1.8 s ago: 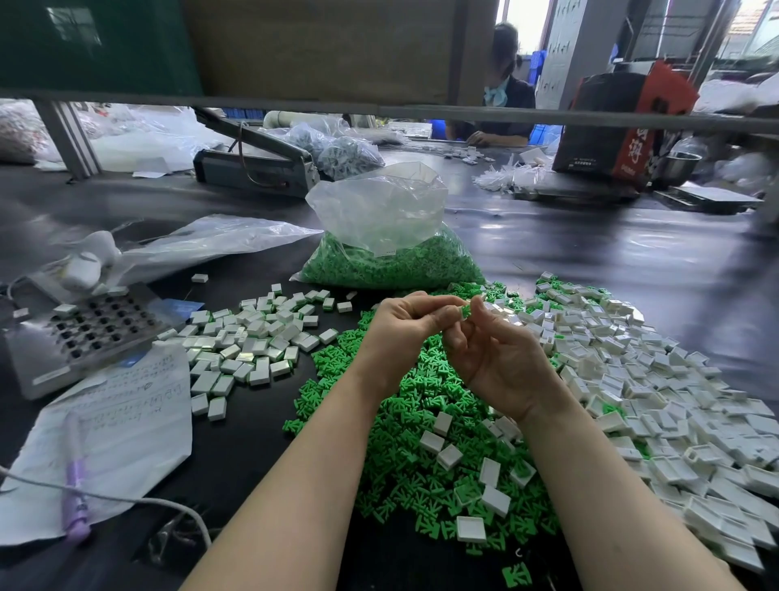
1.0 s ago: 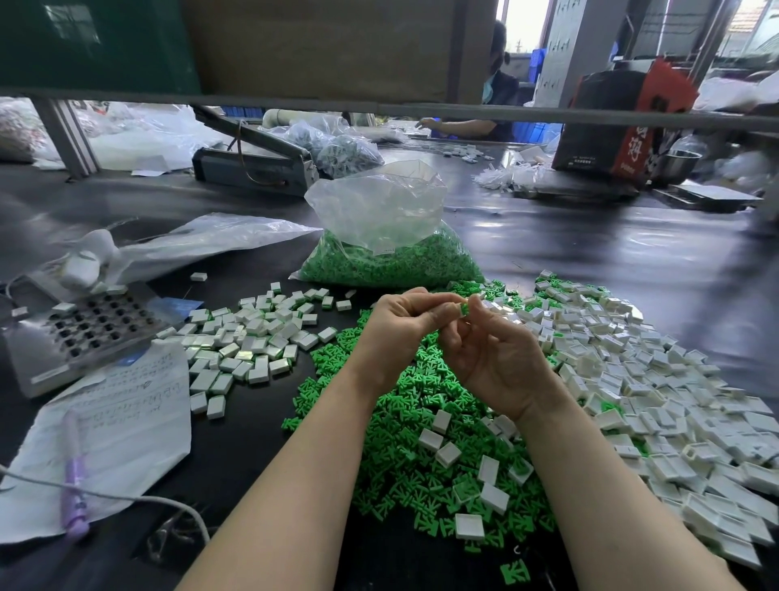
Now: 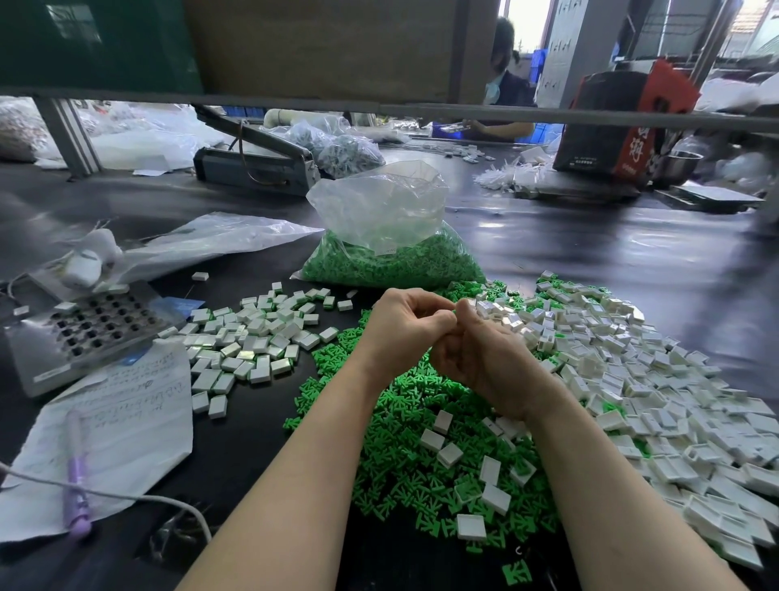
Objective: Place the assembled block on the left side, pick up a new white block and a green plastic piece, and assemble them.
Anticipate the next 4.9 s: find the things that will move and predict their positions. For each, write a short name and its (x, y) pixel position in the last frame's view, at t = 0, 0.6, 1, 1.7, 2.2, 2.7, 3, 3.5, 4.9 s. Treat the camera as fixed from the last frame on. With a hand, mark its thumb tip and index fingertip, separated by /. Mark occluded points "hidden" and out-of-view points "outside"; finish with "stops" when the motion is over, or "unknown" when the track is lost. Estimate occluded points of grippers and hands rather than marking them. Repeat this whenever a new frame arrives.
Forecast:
left hand: (451, 317)/(464, 315) (457, 315)/(467, 321) (453, 316)/(469, 335) (456, 317)/(476, 342) (456, 310)/(475, 319) (459, 317)/(462, 328) (455, 315)/(461, 329) (449, 307)/(452, 317) (461, 309)/(462, 305)
right hand: (458, 301)/(417, 325) (451, 306)/(417, 313) (449, 305)/(418, 316) (450, 309)/(429, 333) (461, 296)/(431, 316) (461, 295)/(455, 332) (455, 301)/(454, 326) (460, 304)/(462, 329) (467, 290)/(437, 331)

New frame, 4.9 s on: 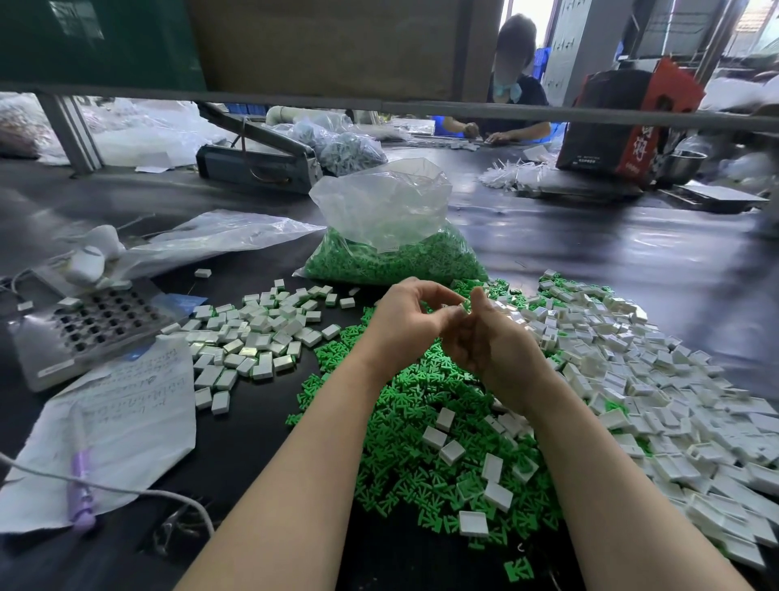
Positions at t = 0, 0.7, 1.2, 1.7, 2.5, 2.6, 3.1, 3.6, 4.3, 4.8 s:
white block with green insert: (466, 306) hidden hidden hidden hidden hidden hidden (462, 306) (449, 316) (447, 321)
left hand: (464, 307)/(464, 303) (463, 310)/(466, 316) (467, 308)/(474, 309) (459, 311)/(474, 318) (458, 313)/(469, 316) (458, 313)/(470, 315) (457, 314)/(469, 320) (456, 308)/(464, 304) (442, 303)/(443, 329) (448, 314)/(453, 335)
right hand: (470, 288)/(439, 328) (458, 301)/(423, 302) (458, 305)/(423, 306) (460, 298)/(417, 310) (459, 302)/(422, 309) (459, 303)/(422, 306) (459, 306)/(422, 306) (469, 293)/(440, 335) (457, 313)/(458, 340) (447, 325)/(452, 345)

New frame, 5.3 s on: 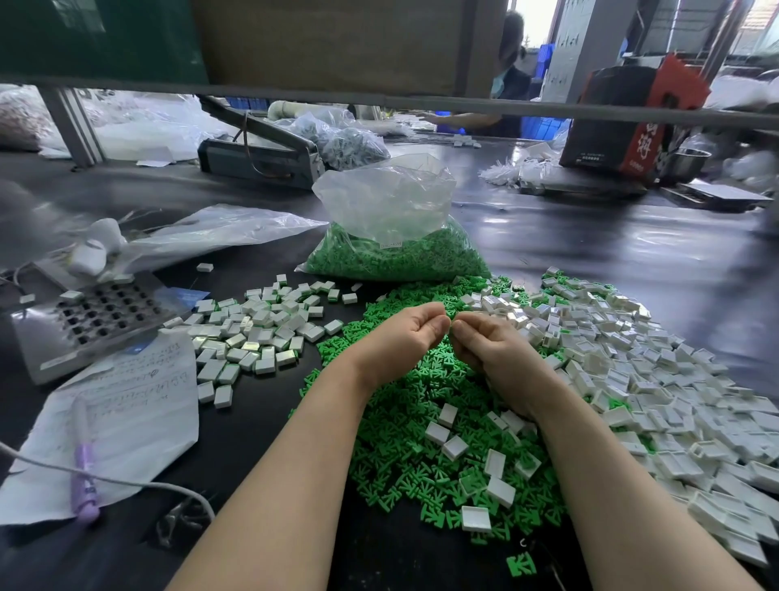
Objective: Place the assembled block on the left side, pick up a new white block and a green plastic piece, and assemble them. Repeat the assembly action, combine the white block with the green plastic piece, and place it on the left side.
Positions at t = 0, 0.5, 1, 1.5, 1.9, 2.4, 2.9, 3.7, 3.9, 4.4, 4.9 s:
white block with green insert: (450, 322) (448, 315) (467, 313) (467, 314) (467, 316) (466, 314) (467, 315) (450, 312) (446, 313) (446, 318) hidden
left hand: (452, 318)/(460, 330) (445, 319)/(448, 320) (461, 319)/(465, 317) (461, 320)/(464, 315) (460, 322)/(464, 319) (462, 320)/(468, 324) (461, 324)/(469, 325) (450, 314)/(449, 312) (444, 314)/(444, 310) (443, 320)/(446, 313) (300, 283)/(292, 275)
right hand: (449, 327)/(452, 349) (456, 305)/(455, 334) (470, 290)/(457, 336) (466, 295)/(459, 335) (466, 295)/(465, 343) (472, 295)/(463, 345) (461, 305)/(466, 336) (464, 299)/(451, 327) (461, 304)/(455, 304) (450, 318)/(448, 321) (471, 323)/(467, 323)

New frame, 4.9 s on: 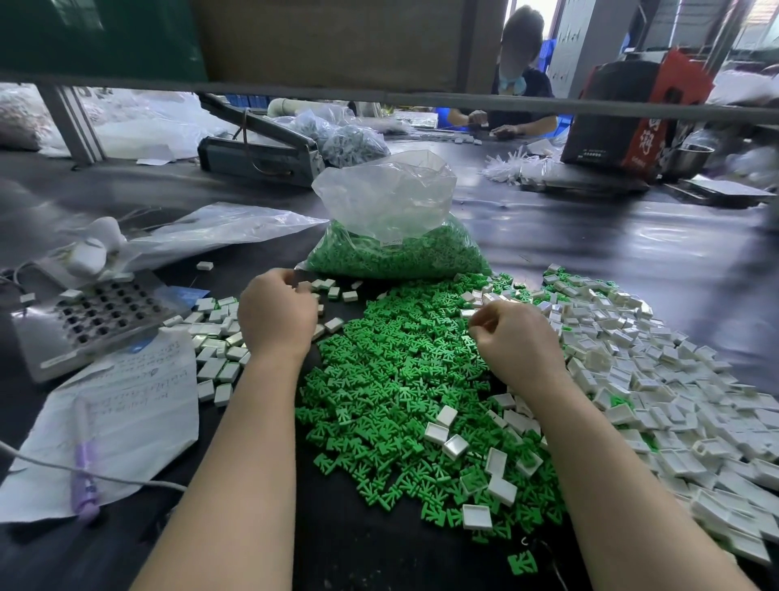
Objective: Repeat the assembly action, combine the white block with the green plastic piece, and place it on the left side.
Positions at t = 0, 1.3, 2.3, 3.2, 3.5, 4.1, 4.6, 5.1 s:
white plastic block: (436, 433) (449, 352) (424, 286) (446, 294) (447, 292) (444, 310) (449, 314) (452, 309)
green plastic piece: hidden hidden (469, 304) (458, 290) (457, 289) (451, 310) stops
left hand: (299, 280)/(292, 273) (449, 348)/(451, 344) (430, 290)/(432, 279) (445, 291)/(444, 290) (449, 292)/(446, 291) (441, 304)/(438, 331) (446, 309)/(445, 331) (448, 307)/(451, 332)
right hand: (471, 321)/(467, 320) (459, 340)/(457, 336) (467, 307)/(465, 301) (463, 292)/(464, 287) (461, 294)/(460, 292) (454, 310)/(457, 334) (457, 309)/(458, 336) (457, 305)/(460, 330)

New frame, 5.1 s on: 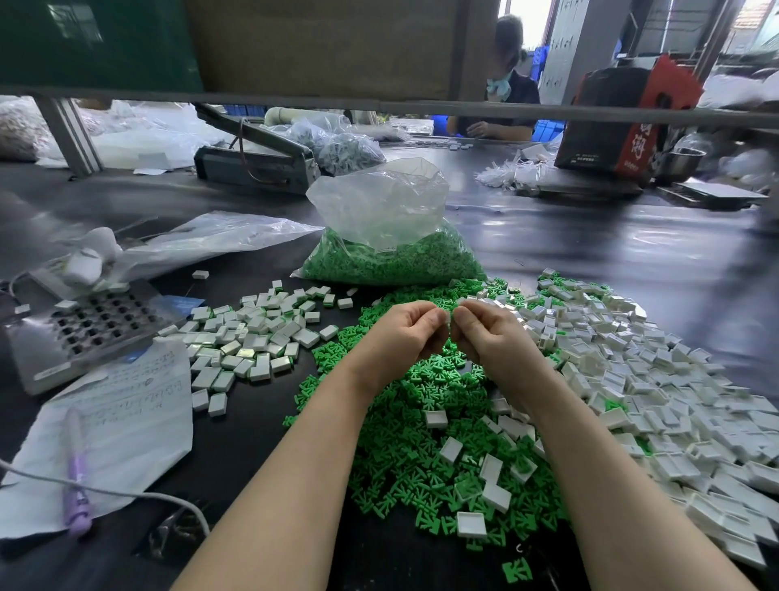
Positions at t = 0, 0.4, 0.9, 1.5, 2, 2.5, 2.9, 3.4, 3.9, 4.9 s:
white plastic block: (446, 316) (439, 316) (447, 306) (459, 306) (459, 304) (460, 305) (462, 305) (459, 310) hidden hidden
green plastic piece: (449, 314) (443, 315) (452, 311) (463, 305) (463, 304) (462, 304) (464, 304) (460, 310) hidden hidden
left hand: (441, 313)/(445, 338) (434, 314)/(444, 316) (445, 306)/(450, 300) (454, 309)/(460, 305) (453, 305)/(463, 301) (452, 306)/(463, 301) (453, 306)/(463, 305) (449, 310)/(459, 317) (452, 318)/(464, 328) (457, 313)/(466, 323)
right hand: (450, 311)/(454, 336) (444, 317)/(446, 340) (467, 287)/(438, 342) (467, 289)/(438, 328) (467, 294)/(437, 317) (465, 294)/(436, 315) (467, 290)/(437, 320) (461, 294)/(434, 328) (449, 305)/(431, 334) (446, 307)/(422, 318)

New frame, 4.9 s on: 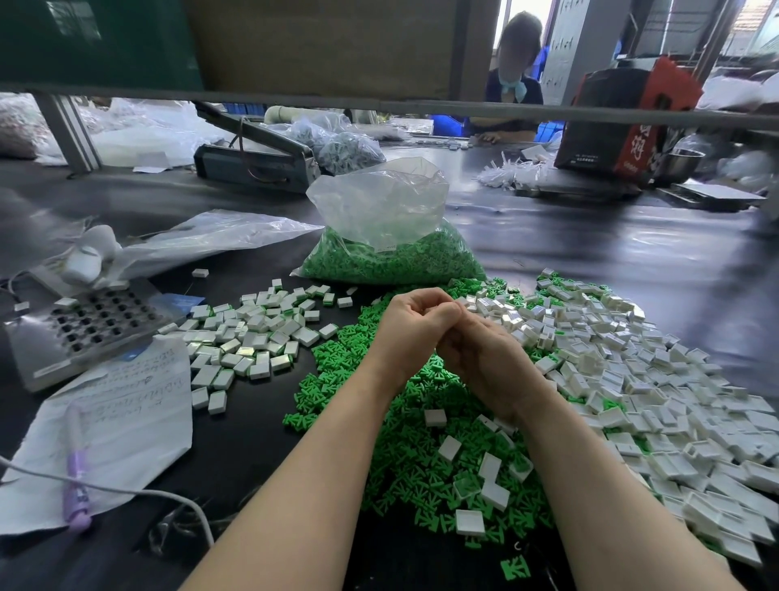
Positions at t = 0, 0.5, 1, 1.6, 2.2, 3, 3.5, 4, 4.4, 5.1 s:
white plastic block: (435, 417) (435, 417) (435, 417) (435, 417) (435, 417) (435, 419) (438, 404) (419, 317) (425, 308) (439, 307)
green plastic piece: hidden hidden hidden hidden hidden hidden hidden hidden (441, 318) (450, 298)
left hand: (456, 311)/(465, 322) (451, 311)/(461, 312) (451, 309)/(461, 313) (451, 316)/(457, 326) (437, 306)/(446, 317) (444, 422)/(437, 403) (447, 402)/(442, 398) (426, 331)/(414, 319) (435, 322)/(437, 300) (440, 305)/(439, 305)
right hand: (446, 306)/(421, 317) (464, 291)/(429, 327) (458, 295)/(438, 327) (442, 310)/(427, 328) (451, 294)/(431, 332) (442, 330)/(445, 332) (438, 348)/(430, 345) (431, 353)/(428, 344) (442, 325)/(443, 318) (455, 301)/(457, 296)

